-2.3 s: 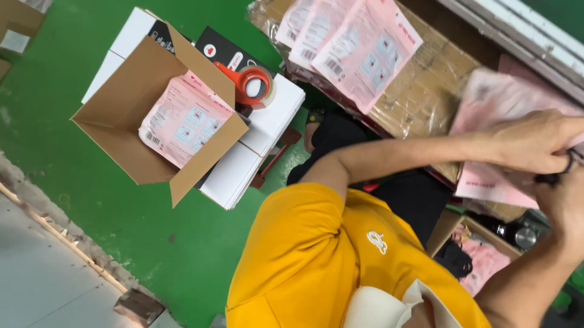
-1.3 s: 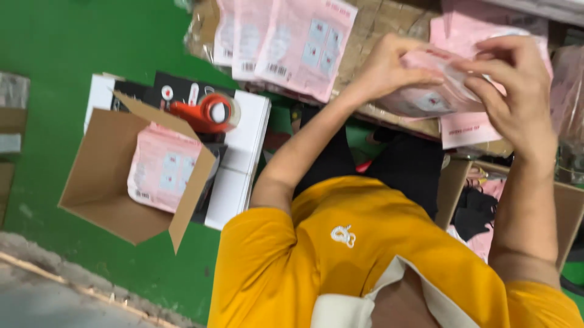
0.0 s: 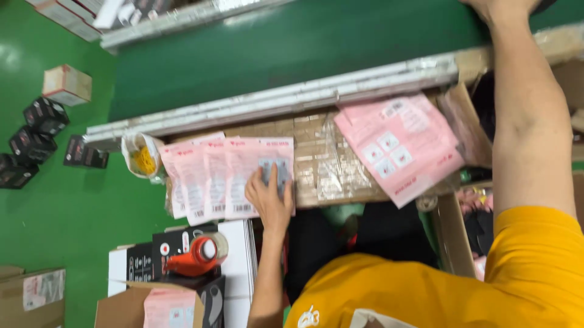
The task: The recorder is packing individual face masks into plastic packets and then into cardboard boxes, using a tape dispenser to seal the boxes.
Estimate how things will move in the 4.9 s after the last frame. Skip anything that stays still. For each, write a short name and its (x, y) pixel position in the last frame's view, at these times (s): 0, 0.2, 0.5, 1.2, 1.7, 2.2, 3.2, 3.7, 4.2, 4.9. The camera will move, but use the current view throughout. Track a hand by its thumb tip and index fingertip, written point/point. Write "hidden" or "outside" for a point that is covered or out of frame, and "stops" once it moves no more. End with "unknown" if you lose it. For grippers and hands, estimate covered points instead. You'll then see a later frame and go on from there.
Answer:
pink mask packet: (259, 175) (245, 184) stops
pink mask packet: (401, 146) (401, 146) (401, 146) (401, 146) (401, 146) (401, 146) (386, 146) (397, 121) (397, 116) (361, 177)
stack of black face masks: hidden (410, 6) (311, 148) (319, 164) (433, 199) (321, 161) (480, 157) (481, 164) (435, 143) (382, 161)
left hand: (289, 183)/(274, 167) (297, 177)/(281, 161) (311, 164)/(268, 116) (324, 174)/(284, 145) (288, 205)/(281, 168) (310, 174)/(307, 150) (408, 167)/(402, 156) (423, 162)/(417, 154) (402, 126)/(401, 121) (376, 187)/(356, 137)

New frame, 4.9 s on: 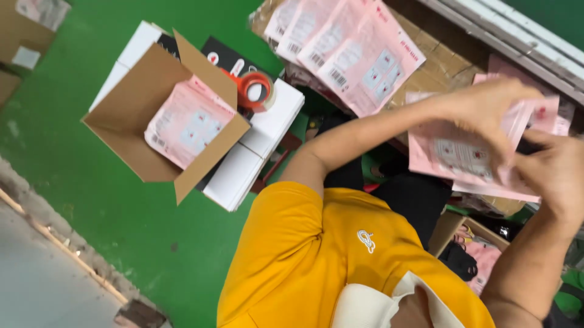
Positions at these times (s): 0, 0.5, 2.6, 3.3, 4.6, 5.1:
pink mask packet: (474, 146) (461, 130) (398, 63) stops
stack of black face masks: hidden hidden outside (447, 96) (481, 108) (489, 127)
left hand: (503, 162)/(556, 101) (480, 134)/(476, 120) (422, 104)/(432, 76) (428, 128)/(447, 52) (410, 104)/(453, 101) (472, 142)/(492, 109)
right hand: (501, 160)/(508, 149) (491, 141)/(489, 132) (578, 12)/outside (429, 127)/(492, 70) (512, 121)/(526, 107) (472, 149)/(574, 100)

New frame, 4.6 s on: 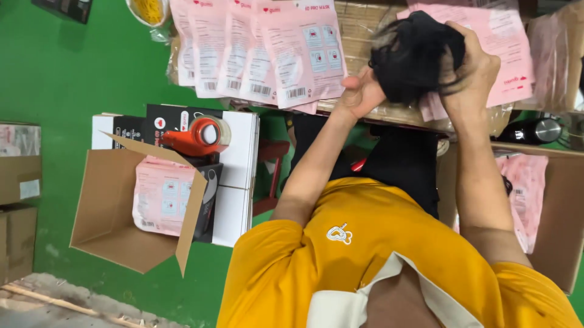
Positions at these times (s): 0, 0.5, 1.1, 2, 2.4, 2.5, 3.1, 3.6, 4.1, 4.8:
pink mask packet: (260, 64) (260, 64) (260, 64) (260, 64) (260, 64) (260, 64) (260, 64) (260, 64) (260, 64) (329, 90)
pink mask packet: (304, 50) (304, 50) (304, 50) (304, 50) (304, 50) (304, 50) (304, 50) (304, 50) (304, 50) (331, 53)
pink mask packet: (497, 50) (497, 50) (505, 46) (507, 32) (522, 56) (513, 57) (440, 73) (419, 68) (398, 65) (327, 35)
stack of black face masks: (417, 56) (430, 79) (551, 122) (569, 54) (532, 61) (516, 74) hidden hidden hidden hidden
left hand: (348, 84)/(391, 55) (422, 98)/(426, 57) (516, 88)/(527, 65) (517, 35)/(509, 39) (533, 67)/outside (522, 69)/(534, 2) (454, 90)/(446, 61) (436, 53)/(437, 40) (393, 36)/(394, 50) (340, 55)/(297, 35)
right hand: (452, 59)/(458, 40) (425, 104)/(495, 22) (521, 136)/(544, 123) (545, 71)/outside (550, 81)/(583, 43) (525, 91)/(528, 67) (471, 84)/(460, 72) (453, 58)/(459, 51) (424, 67)/(452, 24) (352, 59)/(356, 25)

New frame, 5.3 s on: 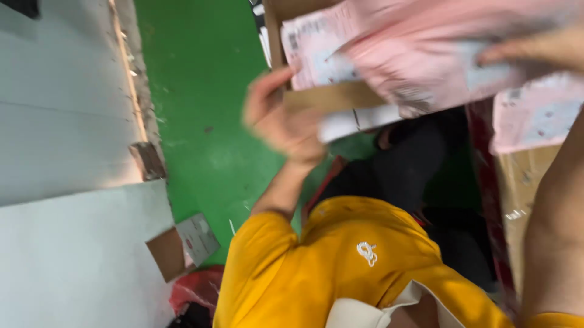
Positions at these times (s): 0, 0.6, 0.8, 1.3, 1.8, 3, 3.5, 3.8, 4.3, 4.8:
pink mask packet: (534, 59) (321, 12) (339, 14) (339, 14) (339, 14) hidden hidden hidden hidden hidden
pink mask packet: outside outside outside outside (417, 79) (369, 73) (335, 80) stops
pink mask packet: outside outside outside (535, 73) (401, 92) hidden hidden hidden hidden hidden
pink mask packet: outside outside outside outside (369, 90) hidden hidden hidden hidden hidden
black printed cardboard box: (324, 55) (324, 55) (324, 55) (324, 55) (324, 55) (348, 82) (336, 72) (337, 77) (345, 87) (340, 100)
left hand: (327, 108)/(278, 83) (456, 124)/(454, 93) outside (569, 75)/(567, 5) (275, 142)/(255, 124) (354, 116)/(364, 74) (336, 92)/(327, 43) (339, 98)/(311, 29) (325, 147)/(330, 85) (326, 107)/(294, 84)

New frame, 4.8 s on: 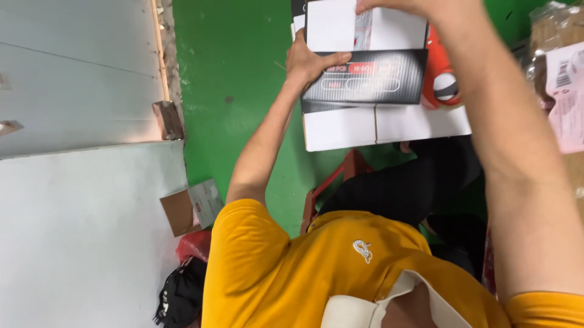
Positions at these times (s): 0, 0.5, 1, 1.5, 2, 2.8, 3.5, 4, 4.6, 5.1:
black printed cardboard box: (365, 50) (363, 35) (358, 35) (364, 61) (370, 58) hidden hidden (383, 52) (380, 57) (364, 36)
orange tape dispenser: (442, 73) (442, 73) (447, 30) (390, 27) (376, 25) (380, 16) (377, 18) (377, 15) (373, 34) (415, 92)
left hand: (347, 59)/(309, 31) (329, 24)/(312, 7) (323, 17)/outside (369, 7)/(371, 3) outside unknown
right hand: (360, 23)/(374, 13) (368, 58)/(373, 12) (432, 69)/(449, 55) (430, 67)/(430, 46) (411, 73)/(413, 53) (408, 66)/(415, 53) (401, 66)/(405, 59) (403, 56)/(408, 50) (406, 58)/(411, 50) (434, 114)/(437, 100)

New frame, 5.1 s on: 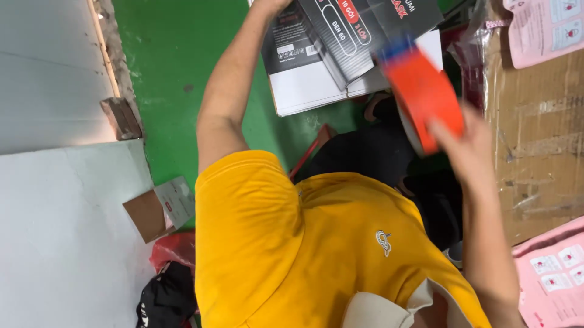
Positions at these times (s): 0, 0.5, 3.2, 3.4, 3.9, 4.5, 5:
orange tape dispenser: (422, 96) (415, 103) outside stops
black and white cardboard box: (297, 50) (297, 50) (412, 72) (432, 69) (357, 40) (352, 45) (378, 22)
right hand: (429, 118)/(432, 104) (394, 119)/(420, 107) outside/(535, 8) outside/(543, 10) (382, 57)/outside outside (457, 29)/(451, 9)

